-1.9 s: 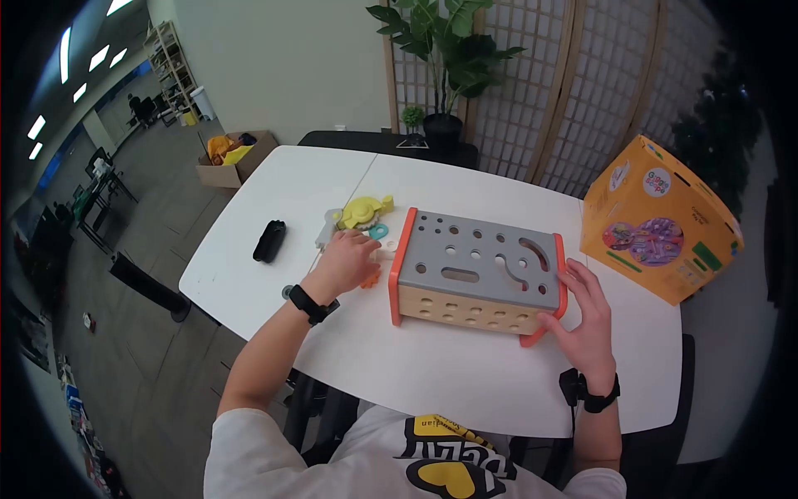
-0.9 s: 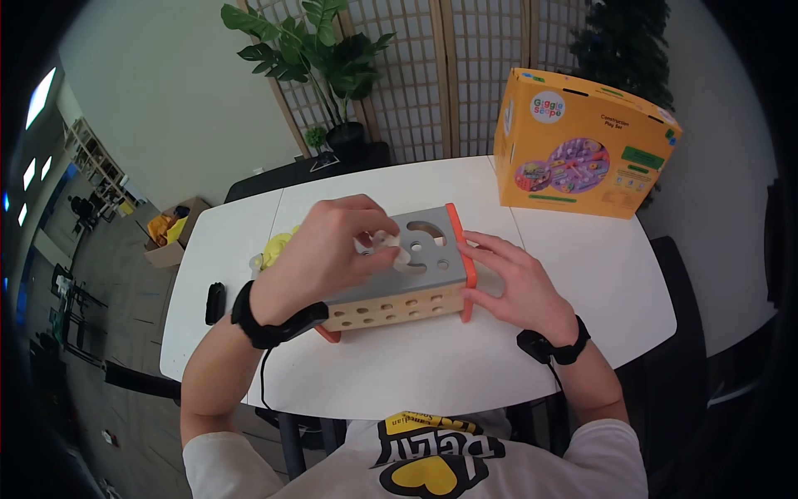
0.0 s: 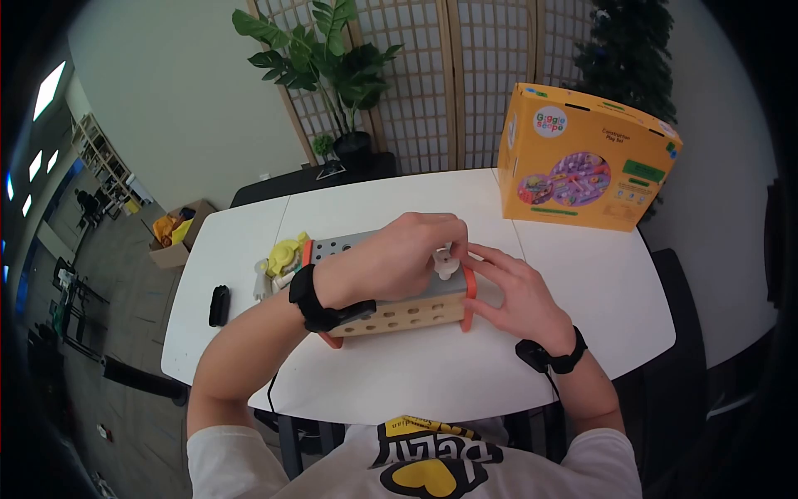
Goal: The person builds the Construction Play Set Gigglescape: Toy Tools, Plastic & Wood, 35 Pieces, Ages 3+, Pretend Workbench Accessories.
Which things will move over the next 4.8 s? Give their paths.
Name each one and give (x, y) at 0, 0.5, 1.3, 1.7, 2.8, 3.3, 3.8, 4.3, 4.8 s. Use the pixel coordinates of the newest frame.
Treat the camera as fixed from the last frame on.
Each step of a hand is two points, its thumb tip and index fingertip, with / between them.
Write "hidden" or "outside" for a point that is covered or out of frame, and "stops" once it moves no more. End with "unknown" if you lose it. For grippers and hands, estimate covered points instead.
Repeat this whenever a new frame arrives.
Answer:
left hand: (433, 257)/(442, 258) (437, 267)/(446, 265) (451, 269)/(454, 267) (448, 274)/(452, 268) (446, 268)/(445, 265) (446, 265)/(436, 259) (448, 265)/(444, 256) (446, 264)/(445, 260) (455, 268)/(461, 259)

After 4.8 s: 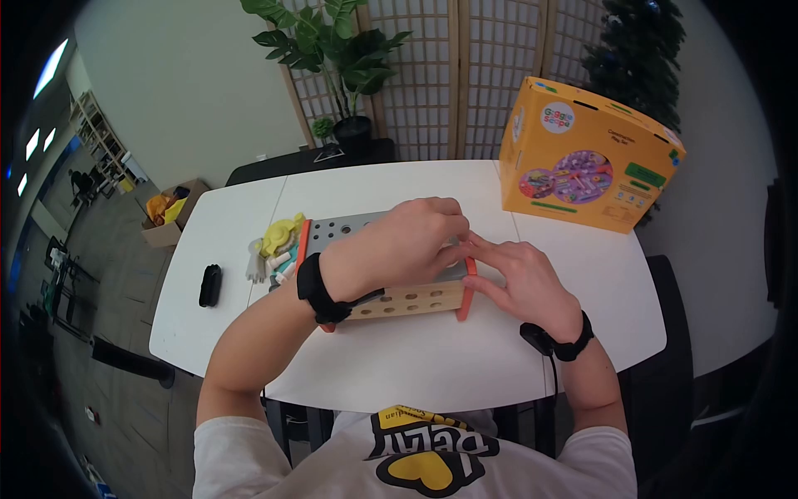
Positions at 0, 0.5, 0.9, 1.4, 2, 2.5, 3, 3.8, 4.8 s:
wooden toy toolbox with orange ends: (388, 266) (387, 265) (387, 265) (387, 265) (386, 264) (385, 265) (385, 265) (397, 267) (402, 255)
white toy bolt: hidden hidden hidden (447, 256) hidden hidden (451, 260) (457, 275) (447, 282)
left hand: (459, 253)/(465, 245) (438, 270)/(451, 270) (448, 258)/(438, 252) (440, 255)/(445, 257) (437, 270)/(447, 269) (439, 263)/(430, 257) (446, 262)/(453, 253) (383, 236)/(387, 228) (268, 283)/(267, 277)
right hand: (470, 282)/(472, 247) (469, 282)/(469, 244) (468, 281)/(470, 243) (469, 282)/(470, 243) (470, 282)/(470, 243) (468, 282)/(468, 247) (470, 284)/(470, 249) (481, 312)/(478, 268) (450, 335)/(468, 282)

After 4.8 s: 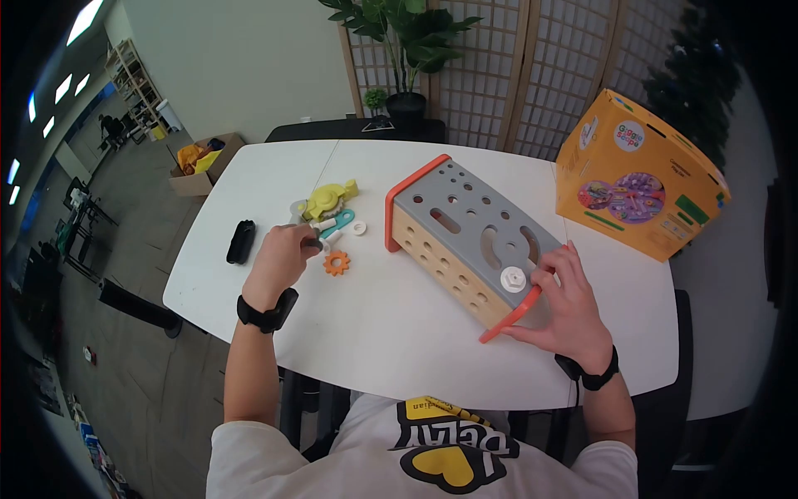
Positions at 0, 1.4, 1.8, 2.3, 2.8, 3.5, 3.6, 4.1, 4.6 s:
wooden toy toolbox with orange ends: (471, 243) (484, 258) (508, 249) (504, 248) (481, 257) (473, 253) (473, 258) (472, 261) (465, 265)
white toy bolt: (512, 278) (546, 280) (574, 248) (542, 182) (507, 201) (461, 224) (458, 229) stops
gray toy bolt: (311, 243) (498, 305) (541, 287) (545, 226) (485, 199) (449, 236) (446, 242) (436, 244) (430, 244)
gray toy nut: (265, 290) (265, 290) (265, 290) (265, 290) (265, 290) (265, 290) (265, 290) (282, 281) (306, 269)
left hand: (312, 250)/(312, 243) (436, 319)/(451, 293) (434, 305)/(473, 305) (436, 296)/(450, 289) (408, 256)/(409, 232) (398, 307)/(395, 302) (404, 320)/(400, 311) (273, 289)/(269, 271) (302, 268)/(307, 259)
right hand: (506, 333)/(534, 282) (547, 317)/(563, 276) (558, 303)/(557, 275) (574, 266)/(569, 249) (566, 234)/(561, 207) (528, 185)/(518, 182) (521, 183)/(511, 181) (519, 190)/(513, 178) (498, 227)/(489, 202)

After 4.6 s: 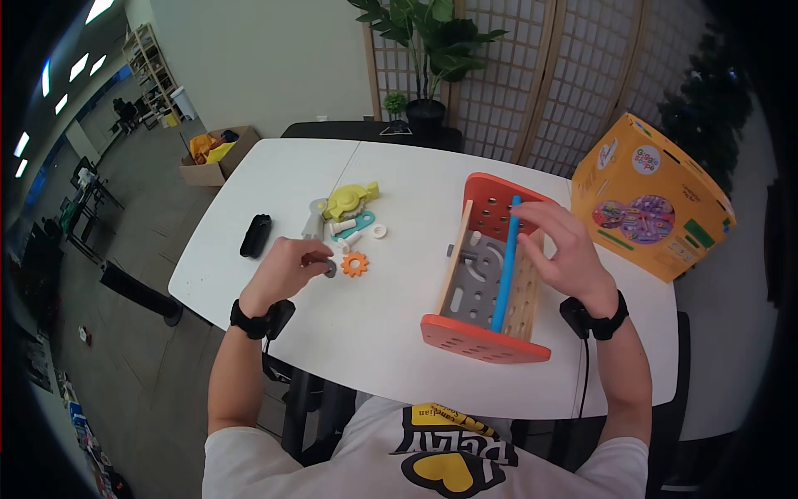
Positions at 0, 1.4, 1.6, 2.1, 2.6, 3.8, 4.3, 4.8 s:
wooden toy toolbox with orange ends: (491, 274) (494, 274) (494, 274) (490, 274) (489, 276) (502, 281) stops
gray toy bolt: (459, 252) (466, 254) (467, 255) (465, 256) (465, 257) (476, 261) stops
gray toy nut: (329, 268) hidden hidden (485, 256) (479, 258) (484, 256) (494, 270) (491, 262)
left hand: (324, 266)/(329, 258) (460, 250)/(447, 249) (460, 250)/(448, 250) (456, 250)/(448, 251) (457, 252)/(447, 250) (468, 257)/(456, 256) (468, 253)/(455, 264) (473, 258)/(458, 264)
right hand: (525, 239)/(519, 215) (528, 254)/(522, 252) (520, 254)/(515, 241) (494, 268)/(494, 256) (481, 275)/(485, 260) (489, 265)/(485, 251) (500, 277)/(507, 265) (493, 272)/(506, 264)

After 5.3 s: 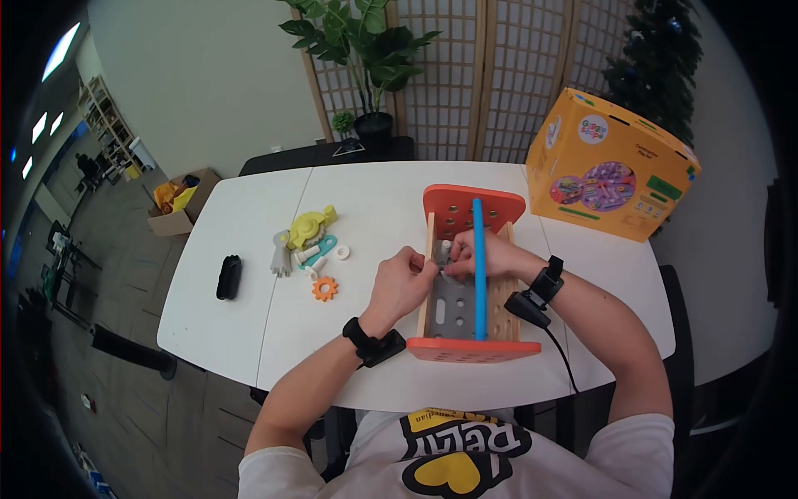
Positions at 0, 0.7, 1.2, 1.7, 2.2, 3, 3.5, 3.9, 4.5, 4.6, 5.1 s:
right hand: (449, 271)/(458, 264) (451, 258)/(456, 263) (449, 264)/(460, 280) (447, 266)/(459, 276) (444, 263)/(458, 267) (443, 254)/(454, 274) (441, 257)/(452, 274) (442, 263)/(450, 258) (441, 257)/(448, 261) (444, 265)/(448, 259) (449, 253)/(449, 266)

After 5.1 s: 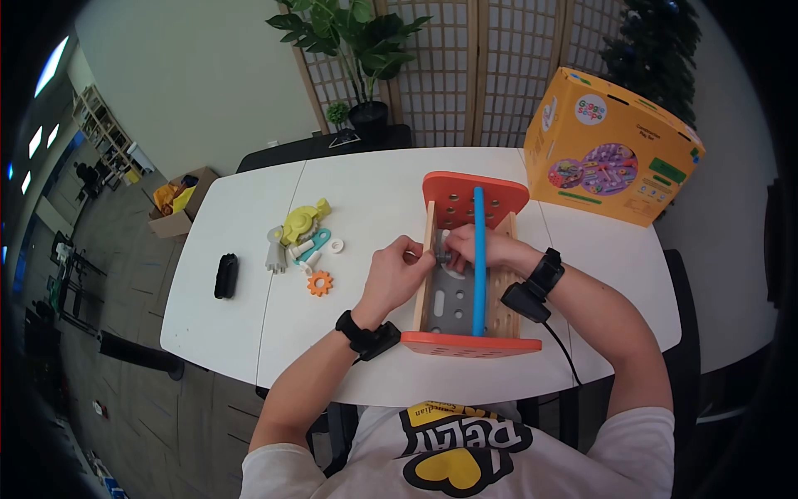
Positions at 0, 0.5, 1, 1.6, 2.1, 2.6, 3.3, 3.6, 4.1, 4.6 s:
left hand: (431, 254)/(418, 257) (431, 254)/(418, 257) (430, 255)/(418, 258) (430, 255)/(418, 256) (430, 255)/(418, 256) (429, 255)/(417, 257) (430, 254)/(418, 256) (430, 254)/(418, 256) (422, 255)/(414, 255) (404, 349)/(401, 321)
right hand: (443, 243)/(445, 256) (443, 254)/(445, 256) (442, 260)/(442, 250) (436, 247)/(444, 260) (440, 253)/(442, 268) (440, 255)/(443, 255) (438, 256)/(449, 265) (435, 246)/(443, 270) (465, 243)/(467, 245) (504, 187)/(501, 183)

